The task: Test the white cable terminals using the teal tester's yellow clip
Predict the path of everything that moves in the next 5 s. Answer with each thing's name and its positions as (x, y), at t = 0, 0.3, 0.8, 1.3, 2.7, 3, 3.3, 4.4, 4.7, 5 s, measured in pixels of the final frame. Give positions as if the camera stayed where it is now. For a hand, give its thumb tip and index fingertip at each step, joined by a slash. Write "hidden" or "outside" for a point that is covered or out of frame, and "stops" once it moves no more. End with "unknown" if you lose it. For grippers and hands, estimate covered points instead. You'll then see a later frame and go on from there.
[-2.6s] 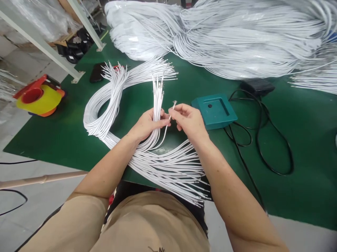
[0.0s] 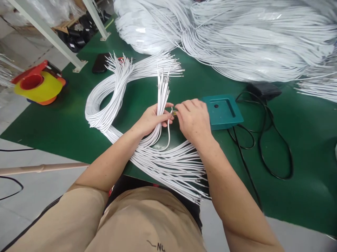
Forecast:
left hand: (173, 116)/(173, 107) (172, 118)/(170, 108) (171, 119)/(171, 111) (171, 117)/(171, 108) (177, 116)/(164, 115) (180, 120)/(166, 118) (177, 118)/(165, 116) (176, 119)/(177, 103) (175, 117)/(175, 101) (175, 118)/(175, 101)
right hand: (180, 110)/(177, 111) (188, 111)/(183, 112) (189, 108)/(185, 107) (181, 112)/(180, 106) (178, 105)/(179, 113) (180, 100)/(178, 113) (183, 100)/(176, 110) (179, 112)/(181, 115) (182, 111)/(178, 107) (179, 108)/(176, 108)

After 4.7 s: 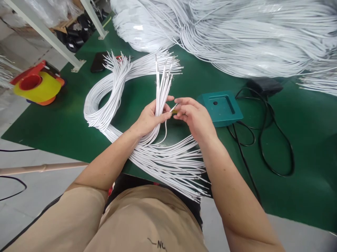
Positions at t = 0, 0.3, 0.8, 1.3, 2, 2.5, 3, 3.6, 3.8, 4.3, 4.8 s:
left hand: (173, 115)/(172, 99) (173, 115)/(173, 98) (173, 115)/(174, 100) (173, 115)/(174, 100) (173, 116)/(172, 100) (173, 116)/(175, 102) (174, 119)/(174, 103) (169, 116)/(168, 104) (169, 117)/(168, 106) (169, 119)/(168, 109) (168, 116)/(168, 106)
right hand: (180, 108)/(176, 105) (177, 106)/(173, 106) (176, 108)/(173, 103) (177, 111)/(176, 111) (174, 101)/(174, 112) (175, 108)/(173, 112) (175, 108)/(173, 113) (182, 109)/(178, 108) (183, 109)/(179, 110) (184, 106)/(183, 107) (186, 107)/(185, 99)

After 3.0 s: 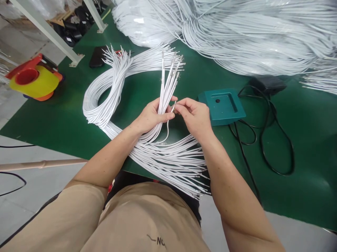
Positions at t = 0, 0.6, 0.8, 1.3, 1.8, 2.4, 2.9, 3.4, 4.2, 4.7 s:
left hand: (175, 116)/(175, 101) (171, 113)/(170, 101) (170, 114)/(170, 103) (171, 117)/(169, 106) (170, 113)/(169, 103) (172, 110)/(171, 102) (177, 111)/(170, 110) (178, 113)/(166, 110) (177, 113)/(173, 102) (174, 112)/(174, 100)
right hand: (177, 105)/(175, 110) (183, 106)/(180, 105) (185, 106)/(181, 107) (186, 104)/(185, 105) (188, 104)/(187, 96) (172, 121)/(173, 128) (175, 101)/(179, 107) (179, 97)/(179, 106) (179, 99)/(178, 104) (183, 104)/(180, 103)

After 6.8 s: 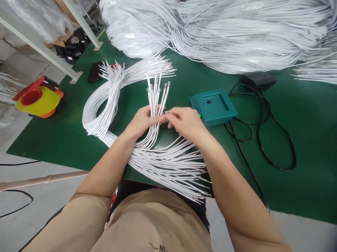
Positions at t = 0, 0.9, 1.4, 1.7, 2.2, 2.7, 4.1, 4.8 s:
left hand: (166, 119)/(164, 110) (170, 122)/(160, 118) (168, 116)/(156, 114) (169, 117)/(157, 115) (168, 118)/(158, 115) (168, 118)/(169, 104) (165, 121)/(164, 112) (163, 117)/(163, 110)
right hand: (166, 119)/(167, 126) (169, 102)/(173, 110) (166, 107)/(168, 113) (168, 104)/(168, 110) (169, 102)/(167, 110) (169, 109)/(170, 112) (181, 109)/(178, 111) (172, 114)/(170, 111)

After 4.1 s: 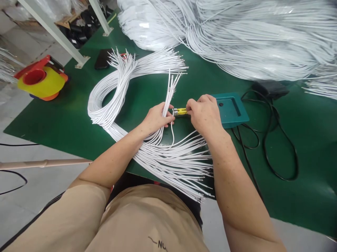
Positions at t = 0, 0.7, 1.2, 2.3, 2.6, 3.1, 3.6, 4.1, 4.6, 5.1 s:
left hand: (174, 119)/(173, 109) (174, 115)/(173, 107) (175, 111)/(174, 105) (183, 118)/(172, 114) (181, 117)/(170, 112) (180, 115)/(181, 100) (180, 116)/(183, 104) (180, 115)/(180, 103) (175, 117)/(174, 107) (174, 118)/(173, 109)
right hand: (192, 108)/(187, 110) (184, 112)/(181, 109) (171, 133)/(177, 142) (185, 97)/(182, 109) (185, 100)/(181, 112) (183, 105)/(182, 108) (180, 108)/(175, 108) (182, 109)/(180, 112) (191, 111)/(187, 110) (191, 108)/(186, 111)

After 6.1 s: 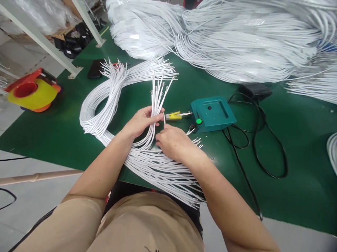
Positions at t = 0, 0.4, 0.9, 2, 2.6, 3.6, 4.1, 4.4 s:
left hand: (164, 117)/(164, 111) (168, 123)/(165, 116) (171, 122)/(162, 119) (171, 122)/(161, 119) (169, 119)/(168, 104) (166, 121)/(164, 113) stops
right hand: (157, 142)/(158, 146) (172, 110)/(173, 116) (174, 103)/(174, 107) (173, 104)/(171, 113) (169, 108)/(168, 113) (182, 114)/(177, 115) (180, 112)/(177, 113) (192, 107)/(197, 95)

